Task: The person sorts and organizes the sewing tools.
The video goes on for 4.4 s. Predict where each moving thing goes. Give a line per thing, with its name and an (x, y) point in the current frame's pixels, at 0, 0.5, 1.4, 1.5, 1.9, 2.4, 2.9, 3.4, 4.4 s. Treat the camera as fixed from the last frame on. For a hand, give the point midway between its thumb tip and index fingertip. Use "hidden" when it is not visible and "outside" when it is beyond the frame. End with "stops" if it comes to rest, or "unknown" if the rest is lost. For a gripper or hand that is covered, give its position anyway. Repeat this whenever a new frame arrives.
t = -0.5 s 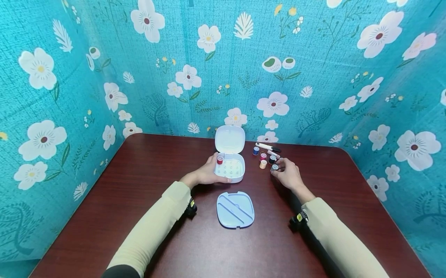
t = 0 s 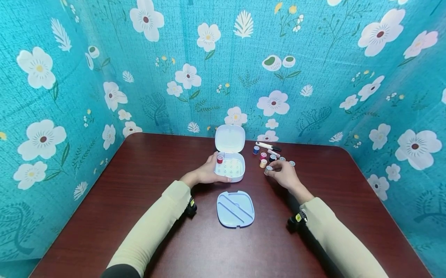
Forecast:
gray thread spool: (268, 170) (258, 169) (242, 164) (240, 162) (234, 158) (231, 157) (228, 157) stops
right hand: (272, 170) (261, 168) (245, 162) (244, 161) (237, 157) (234, 155) (231, 156) stops

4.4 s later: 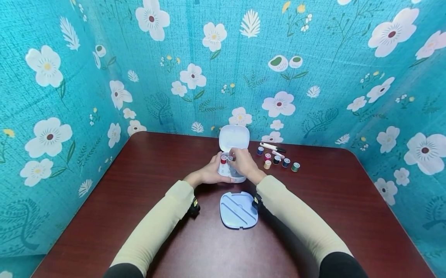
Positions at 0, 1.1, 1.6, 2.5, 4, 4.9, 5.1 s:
right hand: (232, 159) (239, 164) (245, 167) (253, 173) (276, 168) (271, 163) (269, 163)

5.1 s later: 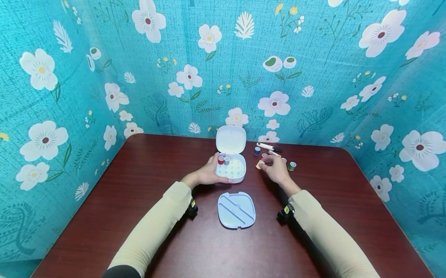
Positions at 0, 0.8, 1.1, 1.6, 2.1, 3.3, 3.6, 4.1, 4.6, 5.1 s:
pale yellow thread spool: (260, 164) (250, 162) (247, 162) (241, 159) (237, 159) (234, 160) stops
right hand: (265, 163) (255, 160) (250, 159) (244, 157) (240, 157) (235, 161) stops

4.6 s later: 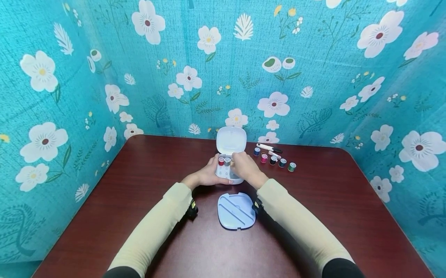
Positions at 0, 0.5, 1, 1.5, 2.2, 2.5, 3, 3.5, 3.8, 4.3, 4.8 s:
right hand: (236, 166) (238, 163) (242, 165) (245, 168) (251, 173) (257, 174) (267, 175) (278, 176) (287, 175) (296, 172) (301, 167)

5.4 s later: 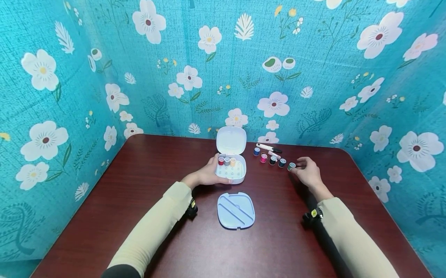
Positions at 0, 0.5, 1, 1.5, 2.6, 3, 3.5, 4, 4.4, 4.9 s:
green thread spool: (291, 167) (290, 167) (285, 168) (276, 167) (265, 165) (261, 164) (256, 164) (253, 164) (250, 164) (247, 163)
right hand: (298, 165) (295, 166) (290, 166) (281, 165) (270, 163) (266, 162) (262, 162) (258, 162) (255, 162) (252, 160)

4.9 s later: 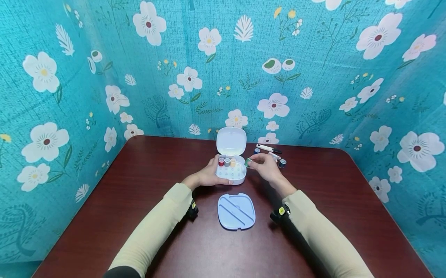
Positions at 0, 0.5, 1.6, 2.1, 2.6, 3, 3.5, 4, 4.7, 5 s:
right hand: (252, 161) (248, 159) (243, 158) (242, 161) (242, 162) (242, 163) (244, 163) (247, 164) (249, 167) (251, 169)

